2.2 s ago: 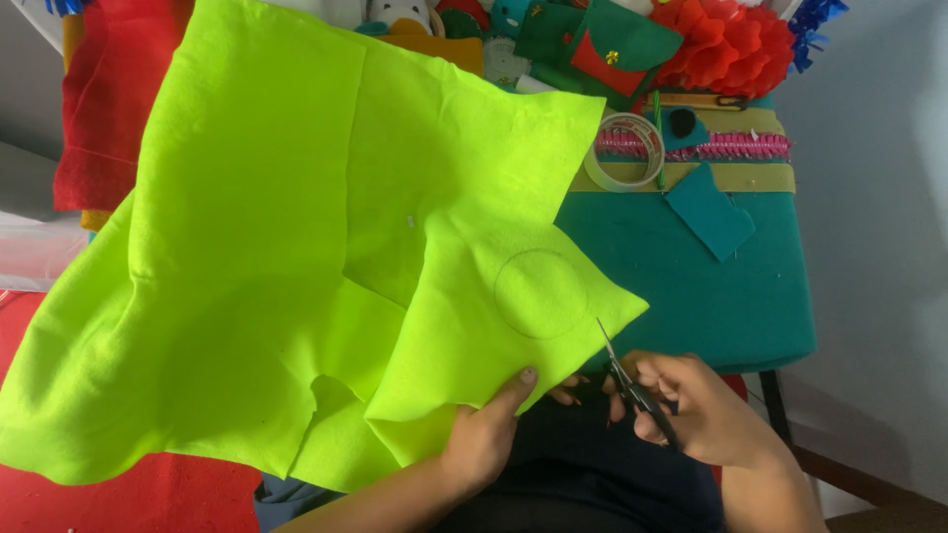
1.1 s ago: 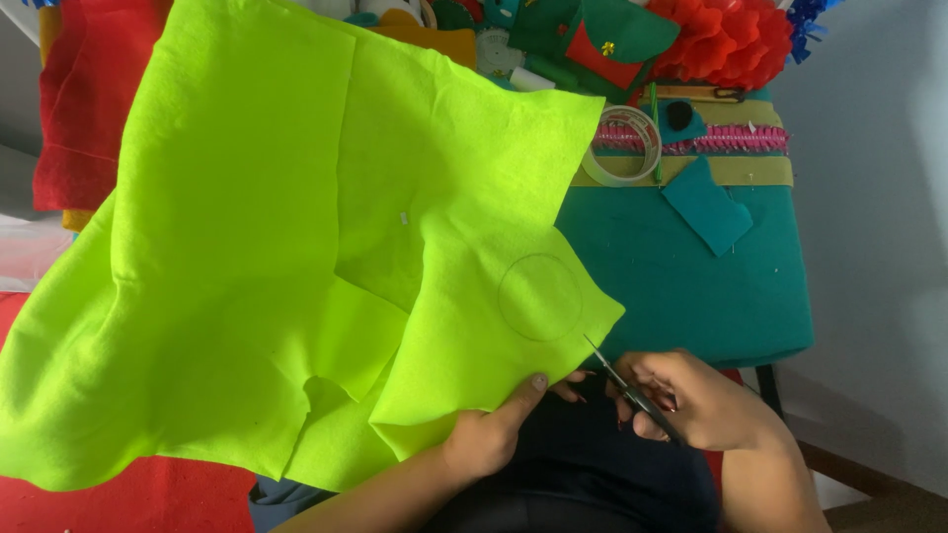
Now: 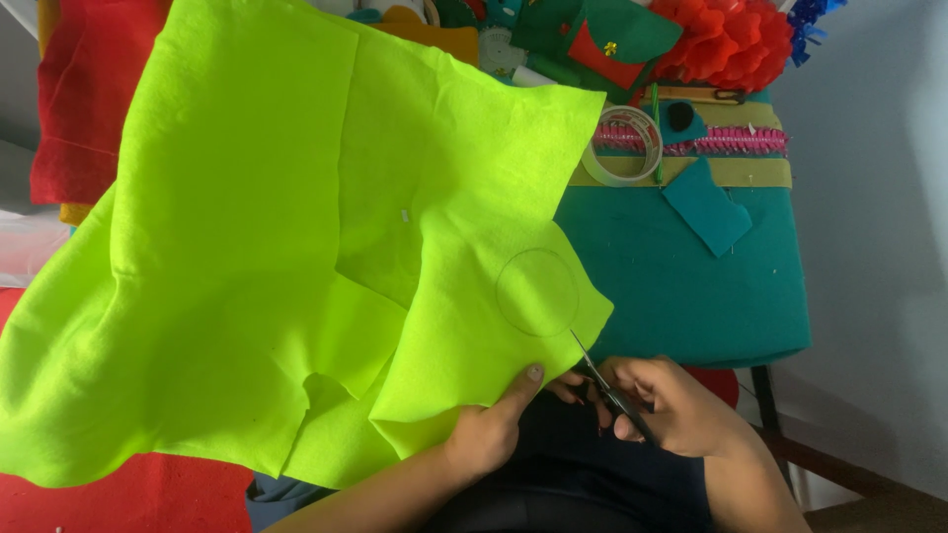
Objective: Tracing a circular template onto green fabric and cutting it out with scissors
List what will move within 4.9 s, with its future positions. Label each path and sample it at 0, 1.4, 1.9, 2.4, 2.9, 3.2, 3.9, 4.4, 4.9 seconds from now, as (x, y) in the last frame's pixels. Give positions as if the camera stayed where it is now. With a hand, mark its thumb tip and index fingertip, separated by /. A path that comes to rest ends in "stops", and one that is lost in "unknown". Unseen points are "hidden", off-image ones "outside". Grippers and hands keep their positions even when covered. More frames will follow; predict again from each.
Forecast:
black-handled scissors: (606, 388) (644, 364) (636, 355) (627, 348) (636, 347) (632, 343) (629, 337) (624, 329) (622, 327)
left hand: (544, 364)/(578, 390) (542, 370)/(572, 395) (543, 376)/(581, 395) (547, 378)/(582, 396) (548, 380)/(590, 393) stops
right hand: (610, 426)/(610, 421) (638, 396)/(635, 387) (632, 388)/(633, 388) (631, 374)/(633, 386) (634, 380)/(635, 384) (636, 369)/(633, 382) (626, 365)/(625, 376) (624, 354)/(618, 369) (621, 354)/(614, 365)

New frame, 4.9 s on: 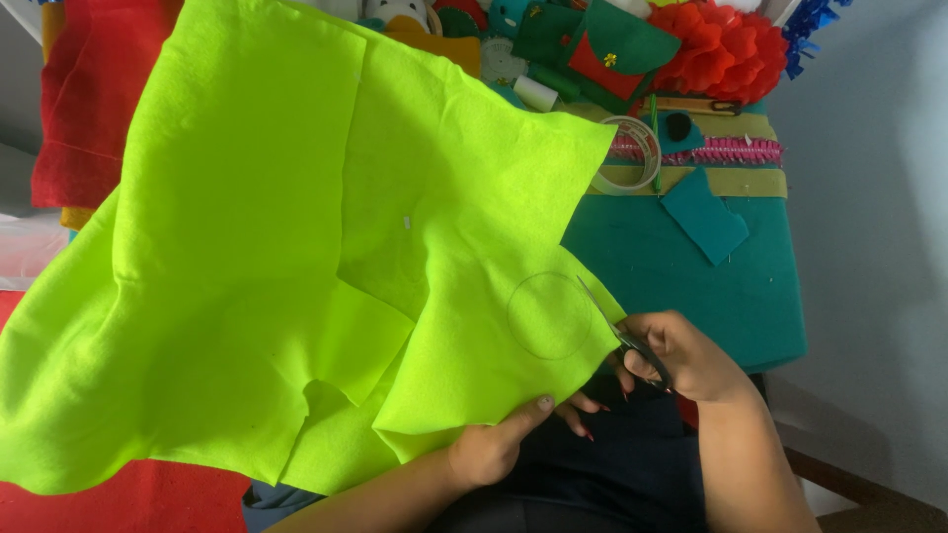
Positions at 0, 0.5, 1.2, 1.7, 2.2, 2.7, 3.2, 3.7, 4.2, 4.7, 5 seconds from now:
black-handled scissors: (622, 333) (614, 325) (609, 319) (611, 314) (609, 313) (609, 311) (609, 310) (632, 415) (604, 435) (599, 431) (595, 427)
left hand: (549, 392)/(592, 407) (549, 392)/(593, 408) (550, 393)/(591, 407) (551, 396)/(590, 409) (551, 398)/(591, 410) (551, 399)/(589, 407) (552, 401)/(589, 410) (534, 391)/(571, 411) (546, 389)/(549, 376) (551, 397)/(551, 370) (555, 402)/(560, 380)
right hand: (621, 359)/(614, 371) (611, 355)/(600, 351) (605, 348)/(616, 351) (615, 337)/(612, 344) (611, 336)/(605, 341) (603, 333)/(619, 336) (605, 335)/(619, 337) (637, 441)/(622, 440) (592, 469)/(591, 455) (586, 467)/(593, 453) (585, 464)/(593, 457)

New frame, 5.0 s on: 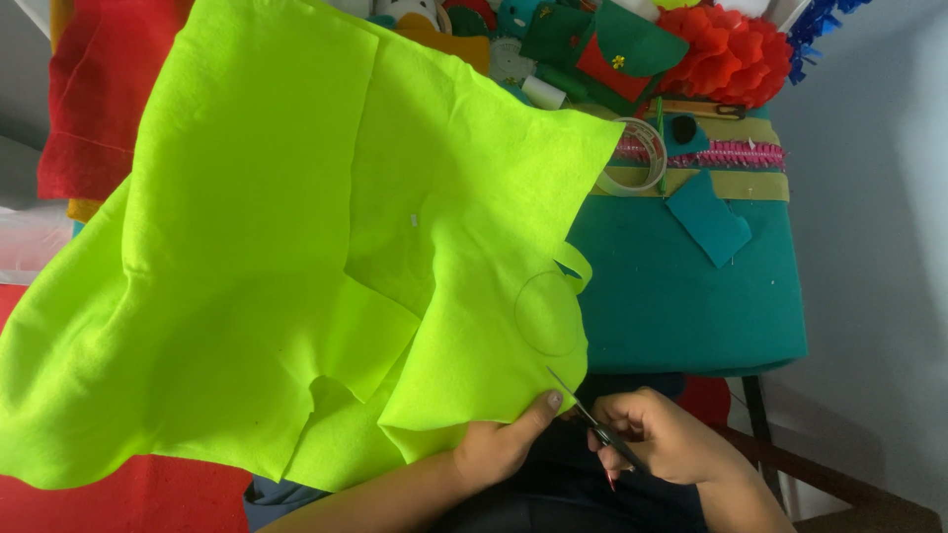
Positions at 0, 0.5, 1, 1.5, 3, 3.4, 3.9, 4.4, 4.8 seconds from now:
black-handled scissors: (597, 425) (591, 419) (587, 416) (581, 412) (565, 395) (567, 389) (563, 380) (549, 383) (555, 391)
left hand: (558, 399)/(562, 378) (560, 407)/(568, 389) (559, 407)/(568, 394) (564, 408)/(554, 439) (572, 418)/(579, 451) (542, 413)/(546, 451) (542, 410)/(561, 445) (550, 420)/(563, 461) (552, 422)/(568, 453)
right hand: (587, 462)/(595, 455) (596, 444)/(589, 448) (586, 448)/(588, 444) (575, 441)/(586, 441) (561, 418)/(573, 430) (562, 410)/(569, 425) (562, 403)/(582, 410) (536, 405)/(564, 408) (541, 414)/(564, 417)

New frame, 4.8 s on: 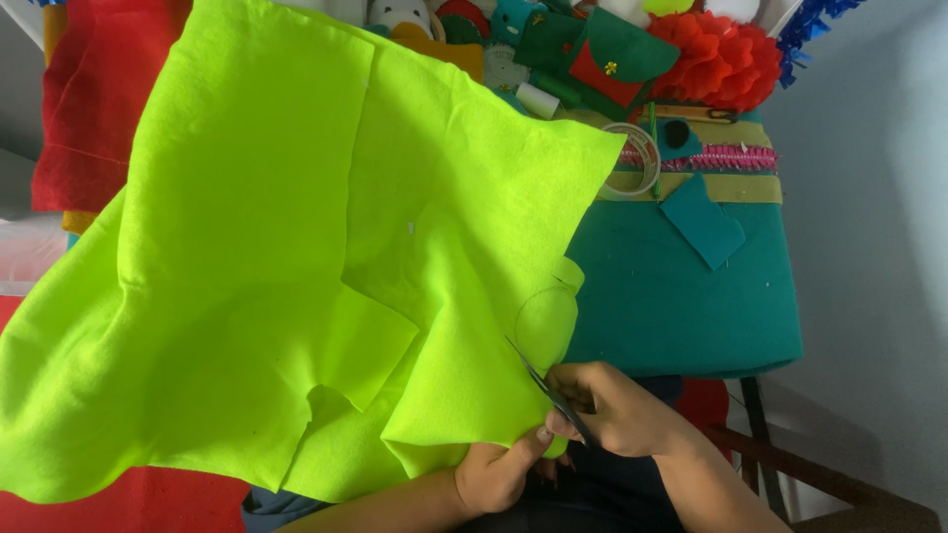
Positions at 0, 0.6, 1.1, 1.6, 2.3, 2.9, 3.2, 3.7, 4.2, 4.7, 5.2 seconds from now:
large neon green fabric sheet: (315, 262) (316, 261) (316, 260) (316, 260) (307, 258) (257, 254) (267, 253) (289, 251) stops
black-handled scissors: (552, 395) (559, 386) (558, 383) (551, 377) (697, 344) (600, 307) (623, 315) (636, 360) (603, 345) (586, 335) (582, 334)
left hand: (550, 427)/(566, 457) (547, 423)/(566, 452) (547, 424)/(570, 441) (550, 428)/(567, 461) (523, 428)/(534, 400) (459, 317)/(465, 297) (482, 329)/(414, 271) (506, 376)/(461, 271) (510, 402)/(487, 288) (508, 400)/(482, 285) (521, 401)/(495, 288)
right hand: (539, 419)/(562, 422) (549, 412)/(565, 418) (550, 409)/(560, 413) (544, 403)/(545, 408) (691, 374)/(673, 356) (600, 348)/(580, 334) (617, 360)/(604, 343) (635, 395)/(631, 389) (616, 373)/(618, 367) (605, 361)/(614, 359) (595, 359)/(620, 353)

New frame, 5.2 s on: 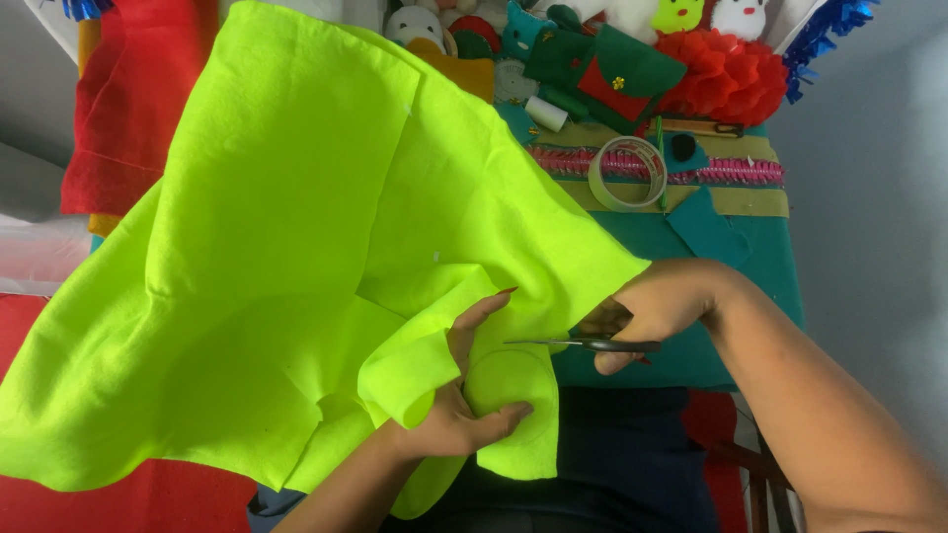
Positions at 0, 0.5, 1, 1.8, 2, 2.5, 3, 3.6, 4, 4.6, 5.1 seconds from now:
large neon green fabric sheet: (308, 256) (309, 256) (308, 255) (308, 254) (308, 254) (275, 252) (236, 261) (223, 272) stops
black-handled scissors: (587, 343) (579, 341) (562, 339) (548, 338) (545, 340) (637, 303) (675, 317) (678, 294) (692, 308) (635, 302) (658, 295)
small neon green fabric piece with traced circle: hidden hidden hidden hidden hidden (427, 365) (355, 359) (287, 354) (259, 363) (548, 320) (529, 294)
left hand: (526, 408)/(501, 296) (526, 409)/(496, 296) (530, 415)/(495, 300) (526, 415)/(493, 301) (527, 417)/(495, 300) (416, 375)/(339, 265) (84, 325)/(25, 321) (295, 368)/(329, 285) (253, 338)/(314, 304) (543, 351)/(527, 302) (518, 329)/(519, 300)
right hand: (599, 368)/(624, 363) (590, 366)/(615, 363) (575, 359)/(591, 353) (563, 361)/(564, 354) (568, 362)/(580, 352) (643, 338)/(643, 329) (681, 345)/(672, 351) (666, 322)/(659, 314) (676, 351)/(674, 331) (591, 337)/(626, 345) (610, 313)/(623, 298)

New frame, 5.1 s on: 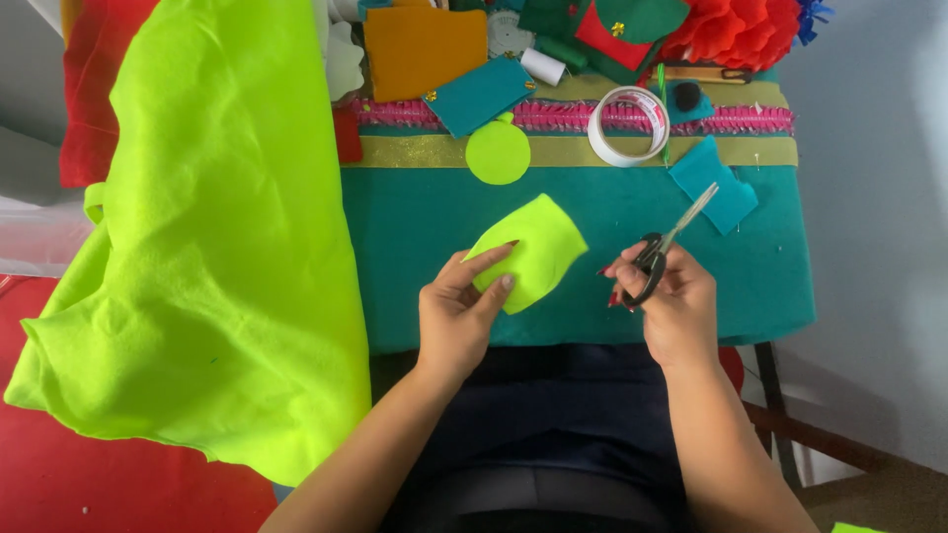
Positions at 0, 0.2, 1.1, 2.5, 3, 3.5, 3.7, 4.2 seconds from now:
black-handled scissors: (661, 249) (658, 265) (656, 266) (575, 362) (612, 350) (634, 332) (628, 349) (613, 378)
small neon green fabric piece with traced circle: (529, 252) (551, 281) (534, 271) (533, 277) (557, 276) (568, 324) (570, 338) (535, 301)
left hand: (519, 288)/(518, 258) (533, 305)/(530, 275) (533, 308)/(533, 256) (555, 305)/(536, 287) (532, 322)/(536, 290) (549, 356)/(558, 355) (564, 373)/(574, 347) (554, 337)/(543, 296)
right hand: (612, 269)/(625, 254) (596, 291)/(614, 268) (621, 287)/(614, 274) (559, 403)/(539, 375) (596, 384)/(556, 357) (635, 380)/(596, 381) (625, 391)/(594, 389) (599, 414)/(592, 404)

